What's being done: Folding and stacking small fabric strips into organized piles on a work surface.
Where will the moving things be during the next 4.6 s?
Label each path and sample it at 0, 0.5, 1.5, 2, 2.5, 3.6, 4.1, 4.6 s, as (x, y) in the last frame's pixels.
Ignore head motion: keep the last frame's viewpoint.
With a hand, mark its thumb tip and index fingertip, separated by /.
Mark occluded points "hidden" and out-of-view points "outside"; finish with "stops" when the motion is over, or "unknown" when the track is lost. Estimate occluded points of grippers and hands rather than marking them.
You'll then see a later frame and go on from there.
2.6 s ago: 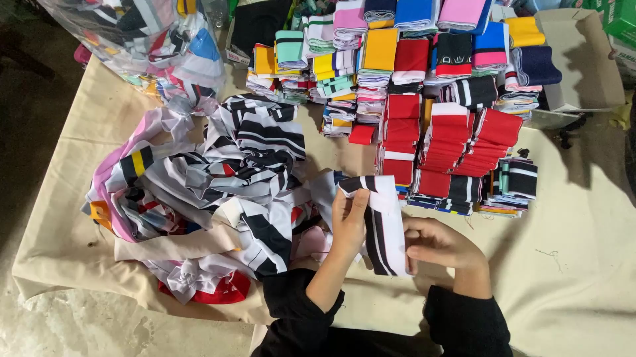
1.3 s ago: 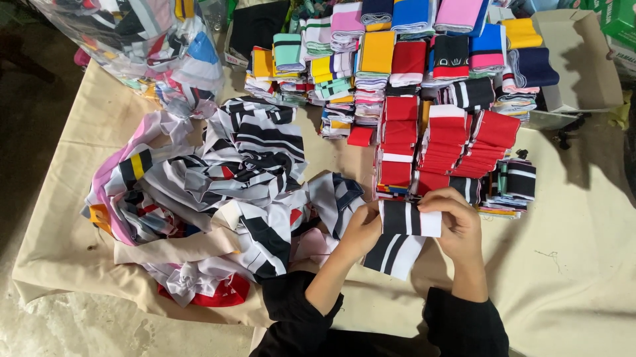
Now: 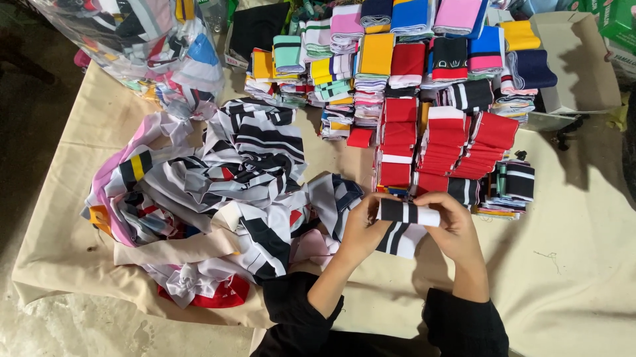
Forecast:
left hand: (395, 209)/(396, 198) (382, 195)/(394, 195) (401, 213)/(392, 187) (390, 207)/(389, 200) (373, 197)/(390, 188) (401, 217)/(394, 193) (382, 206)/(396, 193) (394, 216)/(386, 187)
right hand: (418, 214)/(415, 204) (424, 209)/(415, 212) (419, 210)/(417, 200) (421, 212)/(418, 201) (420, 212)/(413, 212) (424, 211)/(423, 200) (429, 211)/(431, 219) (429, 217)/(421, 199)

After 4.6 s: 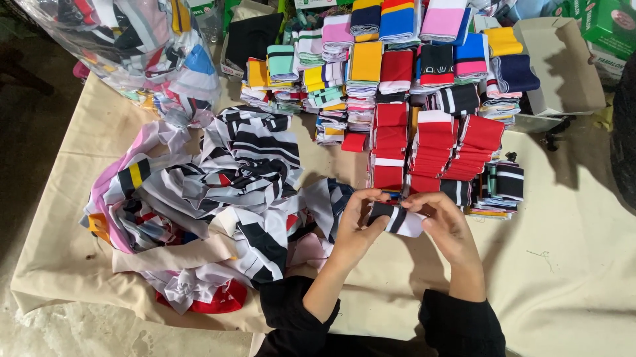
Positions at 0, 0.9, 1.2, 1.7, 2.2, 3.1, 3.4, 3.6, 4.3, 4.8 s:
black and white striped fabric strip: (397, 219) (394, 215) (400, 221) (403, 225) (403, 225) (403, 227) (476, 227) (544, 196) (516, 192) (498, 190)
small stack of folded black, white and mint strips: (505, 181) (505, 181) (505, 181) (503, 181) (506, 182) (526, 185) (605, 221) (615, 244) (617, 241) (560, 200)
left hand: (389, 220)/(380, 191) (395, 214)/(392, 198) (403, 221)/(401, 209) (406, 224)/(404, 217) (407, 224)/(405, 217) (408, 226)/(407, 217) (483, 231)/(478, 220) (553, 201)/(535, 205) (507, 161)/(500, 159) (531, 217)/(563, 213)
right hand: (423, 219)/(415, 202) (517, 199)/(523, 188) (527, 193)/(543, 188) (478, 194)/(510, 181) (484, 192)/(515, 185) (515, 186)/(538, 192) (593, 223)/(607, 235) (608, 245)/(621, 257) (602, 242)/(616, 254) (548, 205)/(571, 212)

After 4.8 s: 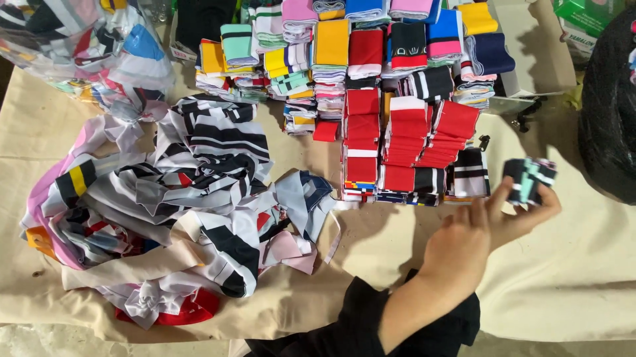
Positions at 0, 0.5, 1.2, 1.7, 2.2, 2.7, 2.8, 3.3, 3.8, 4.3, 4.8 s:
small stack of folded black, white and mint strips: (529, 181) (472, 168) (475, 165) stops
long white fabric strip with black stripes: hidden hidden hidden hidden hidden hidden hidden (219, 184) (253, 182) (288, 185) (297, 209)
left hand: (501, 200)/(531, 195) (413, 246)/(408, 220) (395, 261)/(394, 233) (373, 262)/(373, 238) (362, 262)/(363, 240) (333, 254)/(334, 234) (313, 240)/(316, 227) (273, 197)/(248, 185) (325, 192)/(333, 182) (328, 195)/(323, 173) (285, 183)/(282, 172)
right hand: (517, 186)/(539, 193) (450, 177)/(480, 171) (449, 179)/(482, 173) (451, 183)/(479, 168) (426, 203)/(440, 174) (450, 197)/(445, 175) (459, 199)/(450, 189) (352, 216)/(338, 213) (341, 215)/(331, 193) (351, 197)/(355, 195) (337, 226)/(350, 239)

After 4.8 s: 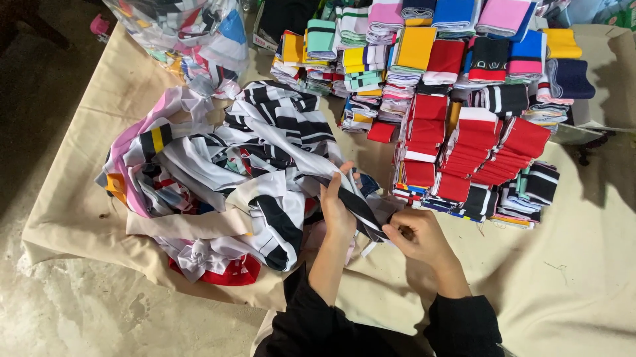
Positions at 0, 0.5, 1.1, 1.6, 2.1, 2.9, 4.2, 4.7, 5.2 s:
long white fabric strip with black stripes: (350, 200) (360, 204) (374, 216) (372, 223) (374, 213) (402, 227) (403, 207) (391, 220) (373, 211)
left hand: (339, 175)/(335, 164) (345, 173)/(355, 159) (314, 169)/(326, 153) (330, 170)/(340, 160) (356, 174)/(361, 167) (414, 232)/(412, 190) (348, 176)/(364, 170) (339, 171)/(341, 161) (361, 179)/(381, 174)
right hand: (387, 223)/(397, 238) (386, 225)/(398, 233) (456, 266)/(440, 231) (393, 268)/(381, 227) (402, 227)/(400, 220) (417, 219)/(417, 197) (461, 215)/(469, 222) (432, 249)/(441, 239) (385, 228)/(375, 225)

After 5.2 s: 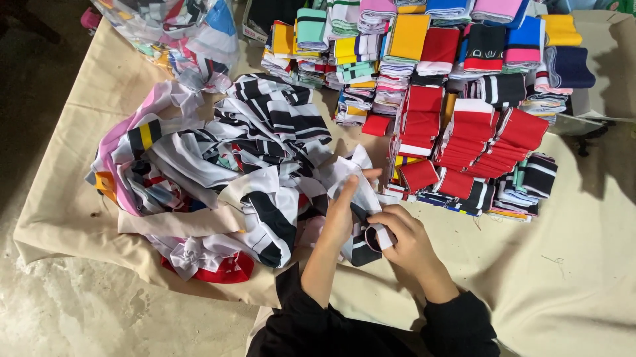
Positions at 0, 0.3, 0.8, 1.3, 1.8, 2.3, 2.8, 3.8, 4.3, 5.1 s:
long white fabric strip with black stripes: (366, 206) (368, 199) (391, 210) (389, 217) (388, 228) (389, 216) (397, 223) (395, 219) (394, 225) (387, 230)
left hand: (353, 175)/(374, 169) (340, 180)/(345, 178) (385, 210)/(387, 215) (374, 222)/(373, 228) (400, 241)/(377, 236) (398, 217)/(393, 213) (396, 207)/(402, 201) (389, 200)/(388, 205) (388, 207)/(392, 206) (389, 187)/(391, 187)
right hand: (378, 223)/(368, 221) (386, 232)/(386, 235) (405, 208)/(406, 194) (409, 210)/(402, 212) (398, 232)/(399, 214) (405, 214)/(408, 212) (401, 220)/(410, 202) (402, 211)/(405, 208) (400, 225)/(402, 215) (406, 224)/(416, 199)

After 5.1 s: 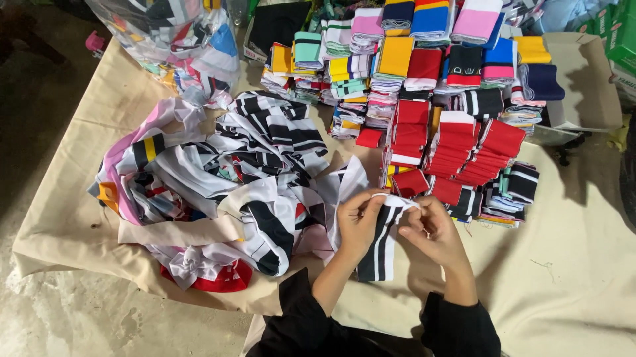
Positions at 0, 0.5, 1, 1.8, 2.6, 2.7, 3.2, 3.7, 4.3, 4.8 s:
long white fabric strip with black stripes: (383, 236) (390, 231) (396, 229) (388, 239) (377, 235) (378, 235) stops
folded black strip with white stripes: (466, 202) (466, 202) (466, 202) (466, 202) (466, 202) (466, 202) (466, 202) (466, 202) (466, 202) (441, 231)
left hand: (383, 194)/(386, 194) (393, 186)/(393, 184) (406, 210)/(400, 193) (381, 192)/(396, 195) (375, 208)/(382, 212) (378, 208)/(385, 213) (382, 211)/(388, 215) (383, 209)/(389, 209) (387, 210)/(393, 208) (388, 205)/(393, 196)
right hand: (401, 230)/(410, 206) (401, 211)/(399, 204) (414, 207)/(412, 196) (418, 211)/(405, 212) (420, 196)/(418, 186) (415, 192)/(417, 186) (406, 179)/(417, 183) (443, 211)/(458, 191) (448, 200)/(449, 191) (444, 233)/(451, 226)

